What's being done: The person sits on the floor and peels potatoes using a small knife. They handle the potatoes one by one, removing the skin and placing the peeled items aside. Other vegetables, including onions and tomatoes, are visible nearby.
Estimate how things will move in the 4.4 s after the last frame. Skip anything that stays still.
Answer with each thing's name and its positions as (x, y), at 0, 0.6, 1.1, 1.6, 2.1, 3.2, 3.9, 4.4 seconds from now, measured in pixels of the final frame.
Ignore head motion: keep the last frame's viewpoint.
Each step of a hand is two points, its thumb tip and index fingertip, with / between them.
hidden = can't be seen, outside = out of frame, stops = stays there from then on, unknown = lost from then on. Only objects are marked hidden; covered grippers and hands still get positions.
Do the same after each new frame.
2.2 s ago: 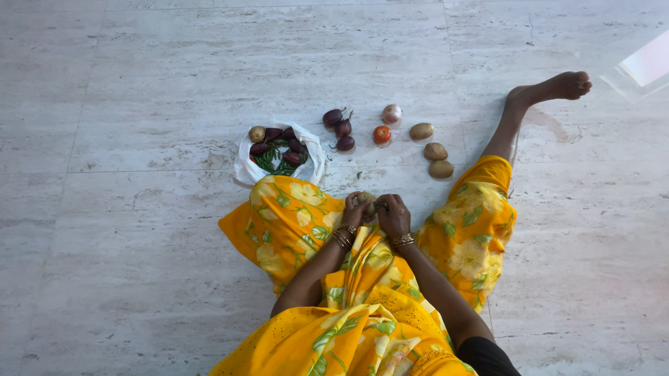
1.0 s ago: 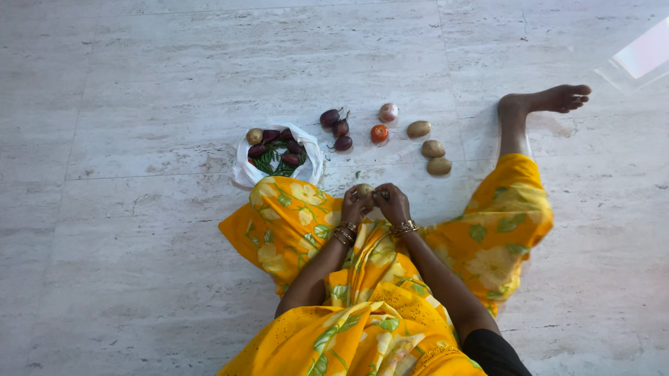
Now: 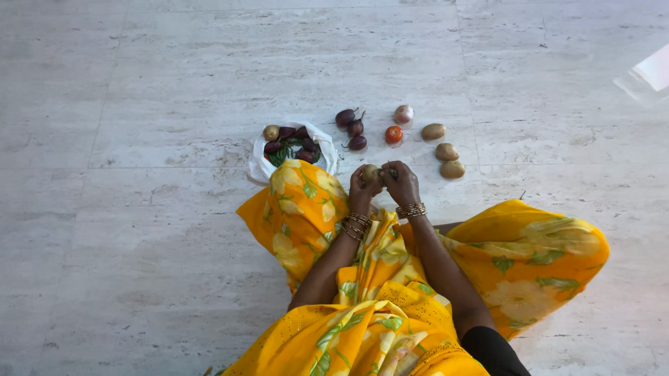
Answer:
brown potato: (371, 173) (371, 190) (373, 195) (374, 199) (373, 196) stops
small knife: (389, 171) (389, 187) (387, 194) stops
left hand: (376, 176)/(366, 165) (373, 182)/(370, 175) (368, 183)/(372, 182) (368, 192)/(369, 191) (371, 191)/(371, 190) (364, 186)/(371, 190) stops
right hand: (383, 173)/(386, 167) (383, 186)/(387, 180) (383, 194)/(385, 189) (386, 192)/(389, 186) (383, 195)/(384, 188) stops

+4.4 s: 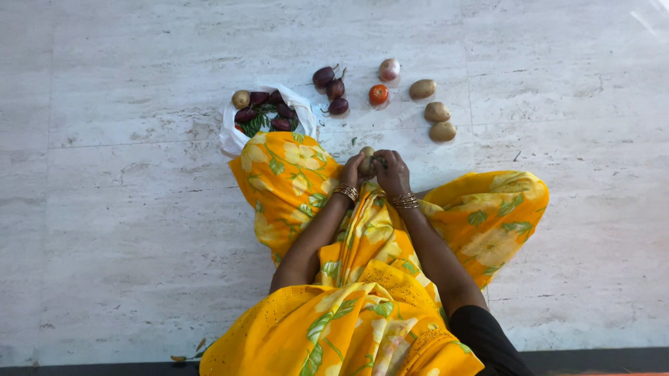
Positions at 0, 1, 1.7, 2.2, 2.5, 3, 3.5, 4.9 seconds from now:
brown potato: (367, 159) (367, 161) (371, 157) (381, 160) (386, 168) (384, 170) (390, 168) (380, 156)
small knife: (380, 161) (382, 159) (384, 161) (393, 161) (398, 166) (396, 166) (402, 165) (396, 156)
left hand: (362, 151)/(367, 151) (362, 150)/(369, 151) (365, 149)/(367, 147) (427, 206)/(428, 198) (471, 338)/(484, 335) (487, 361)/(501, 369) (488, 349)/(507, 356) (377, 150)/(378, 145)
right hand: (375, 160)/(377, 154) (377, 158)/(380, 152) (376, 159)/(384, 152) (392, 161)/(388, 153) (391, 169)/(394, 156) (388, 170)/(392, 157) (394, 168)/(398, 155) (394, 157)/(395, 150)

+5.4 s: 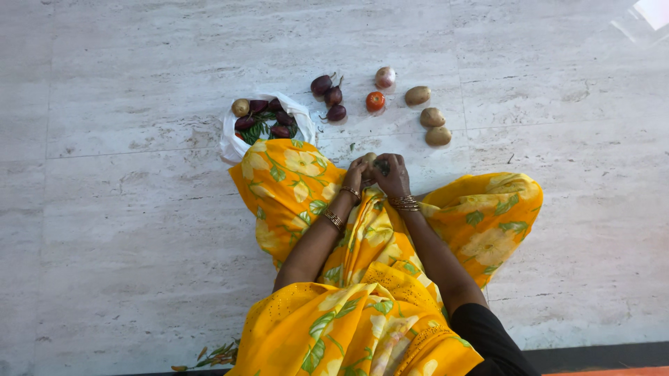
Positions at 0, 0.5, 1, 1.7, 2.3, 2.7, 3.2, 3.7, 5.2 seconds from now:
right hand: (376, 170)/(381, 158) (379, 168)/(381, 159) (380, 166)/(382, 158) (380, 166)/(382, 157) (382, 161)/(386, 154) (379, 165)/(381, 157) (383, 161)/(386, 153) (386, 156)/(387, 154) (382, 161)/(383, 153)

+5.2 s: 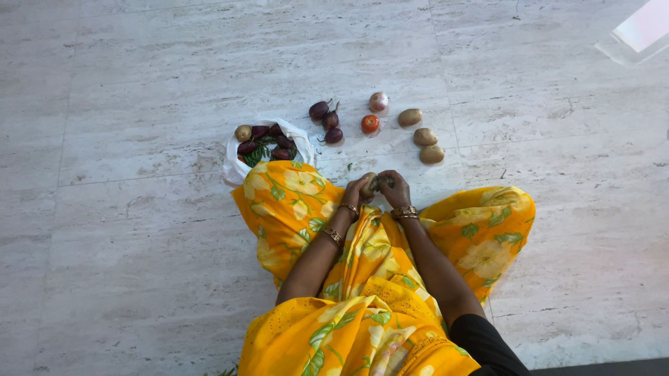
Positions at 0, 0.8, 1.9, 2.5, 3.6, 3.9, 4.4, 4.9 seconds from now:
left hand: (366, 176)/(373, 177) (367, 177)/(368, 174) (367, 177)/(362, 171) (361, 174)/(357, 170) (362, 174)/(360, 170) (362, 172)/(364, 172) stops

